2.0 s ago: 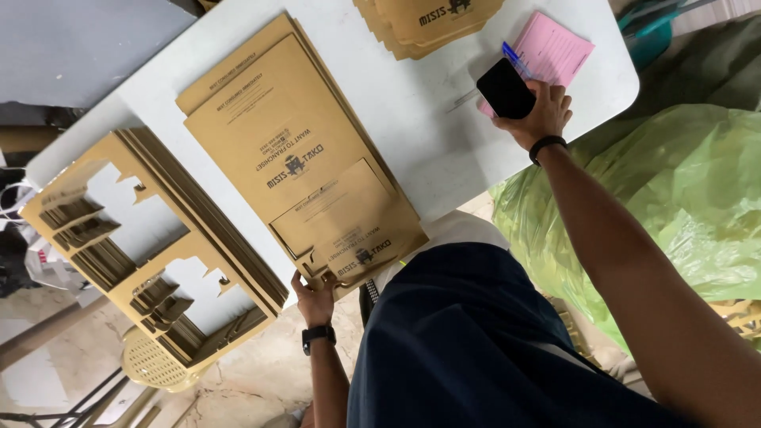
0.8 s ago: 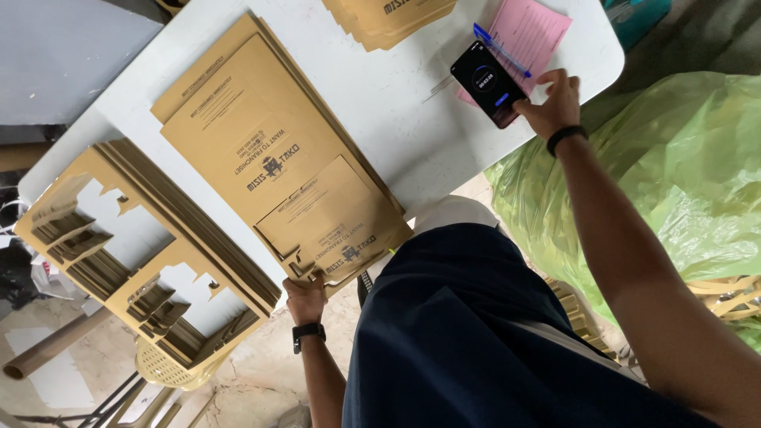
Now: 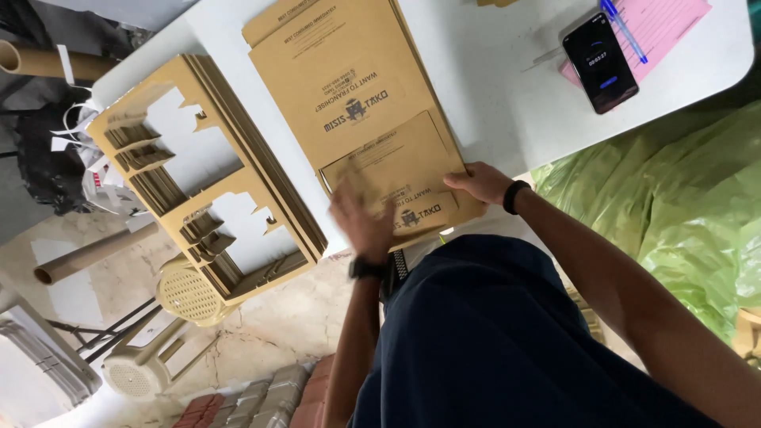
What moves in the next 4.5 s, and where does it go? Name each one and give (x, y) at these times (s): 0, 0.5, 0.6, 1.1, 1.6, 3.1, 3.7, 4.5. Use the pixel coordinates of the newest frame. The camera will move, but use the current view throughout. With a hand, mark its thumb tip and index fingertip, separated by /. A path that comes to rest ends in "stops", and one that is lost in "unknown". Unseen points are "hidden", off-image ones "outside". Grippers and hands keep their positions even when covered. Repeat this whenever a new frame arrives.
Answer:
left hand: (393, 198)/(340, 175) (430, 164)/(370, 122) (438, 172)/(374, 128) (440, 184)/(399, 136) (446, 207)/(411, 142) (431, 172)/(385, 137) (436, 176)/(387, 139) (428, 178)/(386, 137)
right hand: (441, 180)/(449, 183) (446, 185)/(457, 185) (456, 187)/(465, 187) (445, 188)/(459, 189) (445, 190)/(454, 197) (427, 177)/(450, 182) (427, 173)/(458, 184) (427, 142)/(438, 168)

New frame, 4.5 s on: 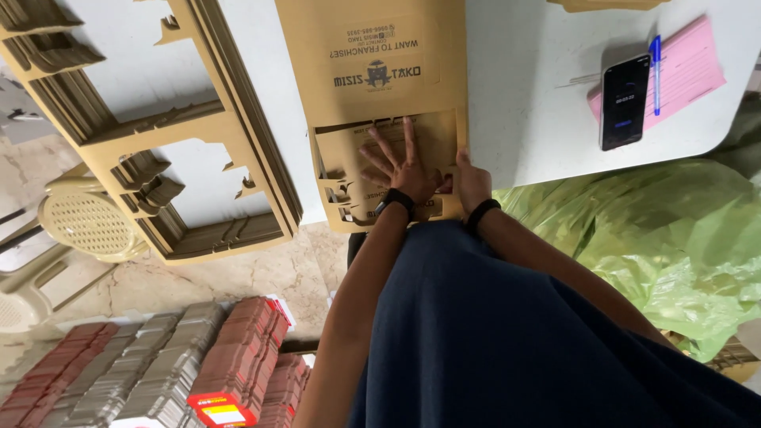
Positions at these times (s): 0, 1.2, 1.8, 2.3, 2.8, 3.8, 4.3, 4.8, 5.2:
stack of large printed die-cut cardboard sheets: (380, 95) (374, 106) (394, 129) (394, 108) (394, 97) (404, 400) (551, 319) (531, 247) (404, 122)
bunch of small printed cardboard box blanks: (386, 166) (387, 176) (419, 209) (707, 134) outside hidden hidden outside outside
left hand: (436, 174)/(405, 118) (417, 238)/(410, 221) (412, 198)/(409, 178) (416, 228)/(408, 227) (418, 233)/(416, 232) unknown
right hand: (456, 145)/(450, 168) (487, 164)/(481, 168) (439, 219)/(442, 208) (723, 170)/(749, 147) outside (455, 186)/(487, 129) (483, 251)/(505, 217) (513, 193)/(522, 171) (451, 164)/(459, 148)

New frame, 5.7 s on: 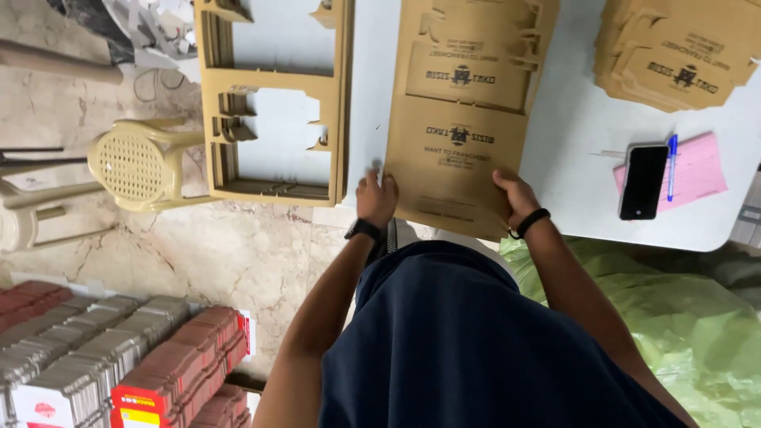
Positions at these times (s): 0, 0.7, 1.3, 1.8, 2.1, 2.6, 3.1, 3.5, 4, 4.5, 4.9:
stack of large printed die-cut cardboard sheets: (465, 107) (462, 108) (465, 112) (461, 109) (459, 112) (456, 110) (450, 112) (460, 113) (455, 117) stops
left hand: (388, 178)/(378, 170) (394, 187)/(384, 181) (398, 195)/(386, 188) (395, 197)/(382, 202) (383, 204)/(390, 199) (379, 204)/(395, 208) (372, 202)/(385, 206) (390, 205)/(378, 197) (434, 201)/(436, 166) (459, 216)/(500, 173) (463, 180)/(475, 159)
right hand: (481, 163)/(500, 171) (488, 179)/(519, 169) (402, 195)/(407, 201) (398, 192)/(405, 205) (403, 198)/(412, 211) (424, 209)/(443, 217) (421, 211)/(439, 220) (485, 196)/(487, 210) (484, 220)/(482, 232) (481, 229)/(469, 242) (482, 230)/(473, 246)

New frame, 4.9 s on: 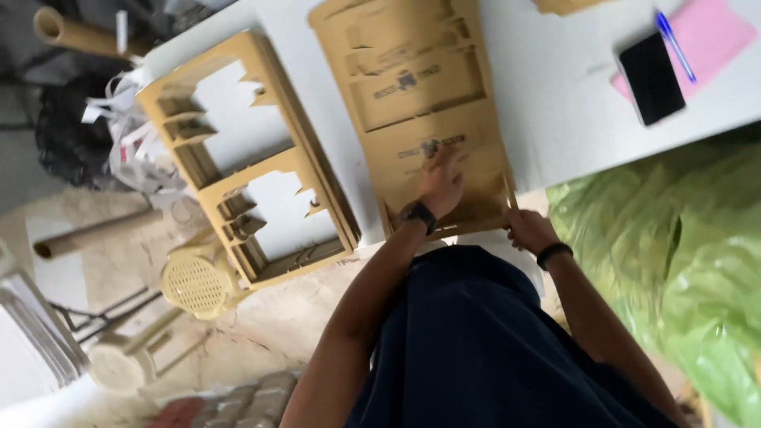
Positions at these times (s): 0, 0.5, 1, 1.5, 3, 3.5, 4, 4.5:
stack of large printed die-cut cardboard sheets: (422, 119) (430, 117) (437, 118) (436, 120) (448, 127) stops
left hand: (463, 173)/(465, 147) (389, 176)/(373, 162) (392, 171)/(380, 156) (396, 150)/(379, 148) (400, 163)/(388, 160) (396, 152)/(386, 158) (397, 158)/(380, 155) (398, 167)/(382, 156)
right hand: (505, 211)/(505, 229) (485, 176)/(512, 159) (485, 178)/(514, 157) (479, 155)/(484, 122) (406, 162)/(420, 173) stops

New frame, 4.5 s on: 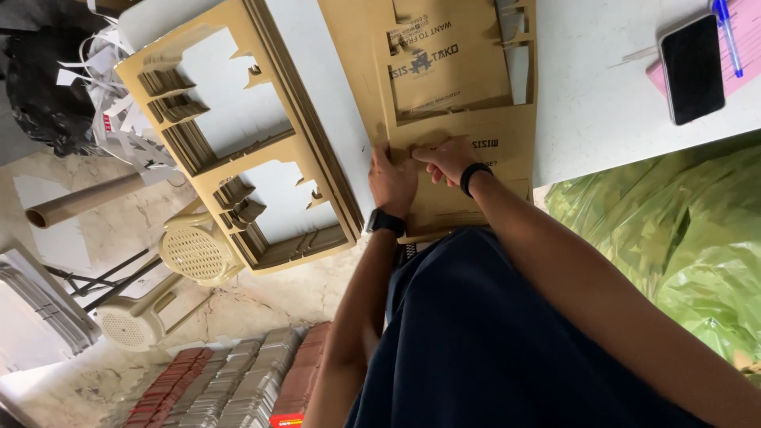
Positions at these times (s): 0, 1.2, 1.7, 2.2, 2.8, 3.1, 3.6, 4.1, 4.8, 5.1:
stack of large printed die-cut cardboard sheets: (461, 117) (467, 118) (461, 118) (462, 117) (460, 116) (457, 114) (456, 117) (459, 116) (469, 113) (482, 109)
left hand: (408, 161)/(390, 146) (420, 155)/(413, 164) (397, 175)/(388, 157) (407, 183)/(401, 176) (411, 193)/(393, 188) (415, 190)/(400, 191) (430, 197)/(419, 193) (418, 177)/(406, 175) (434, 178)/(419, 150) (452, 173)/(436, 130)
right hand: (413, 153)/(427, 169) (430, 157)/(429, 172) (417, 159)/(430, 180) (414, 170)/(415, 189) (408, 200)/(424, 206) (422, 194)/(427, 206) (409, 181)/(422, 189) (430, 207)/(443, 214) (425, 161)/(429, 178) (437, 167)/(436, 168)

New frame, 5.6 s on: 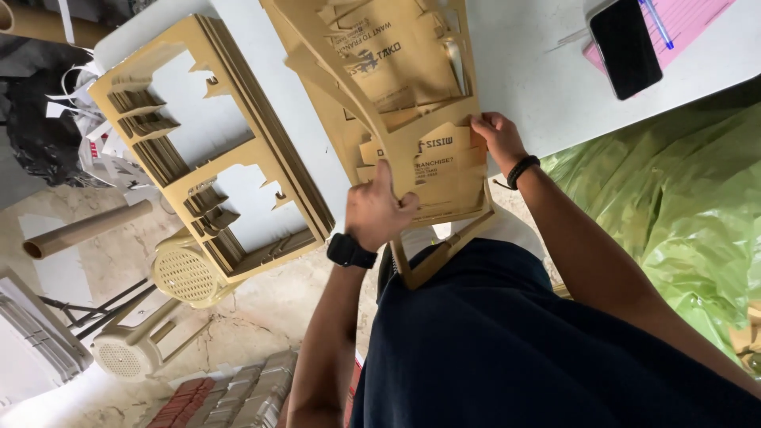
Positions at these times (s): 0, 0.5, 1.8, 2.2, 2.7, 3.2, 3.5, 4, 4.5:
stack of large printed die-cut cardboard sheets: (419, 121) (405, 112) (402, 113) (399, 114) (395, 118) (396, 117) (397, 113) stops
left hand: (408, 198)/(390, 165) (396, 152)/(353, 124) (444, 125)/(368, 117) (462, 149)/(390, 110) (430, 159)/(383, 111) (429, 158)/(383, 113) (427, 148)/(389, 110) (458, 141)/(394, 111) (447, 158)/(398, 106)
right hand: (469, 115)/(474, 120) (466, 122)/(470, 118) (471, 147)/(481, 123) (474, 160)/(477, 155) (465, 164)/(476, 158) (471, 166)/(477, 162) (467, 169)/(474, 164) (465, 153)/(470, 167) (479, 157)/(475, 168)

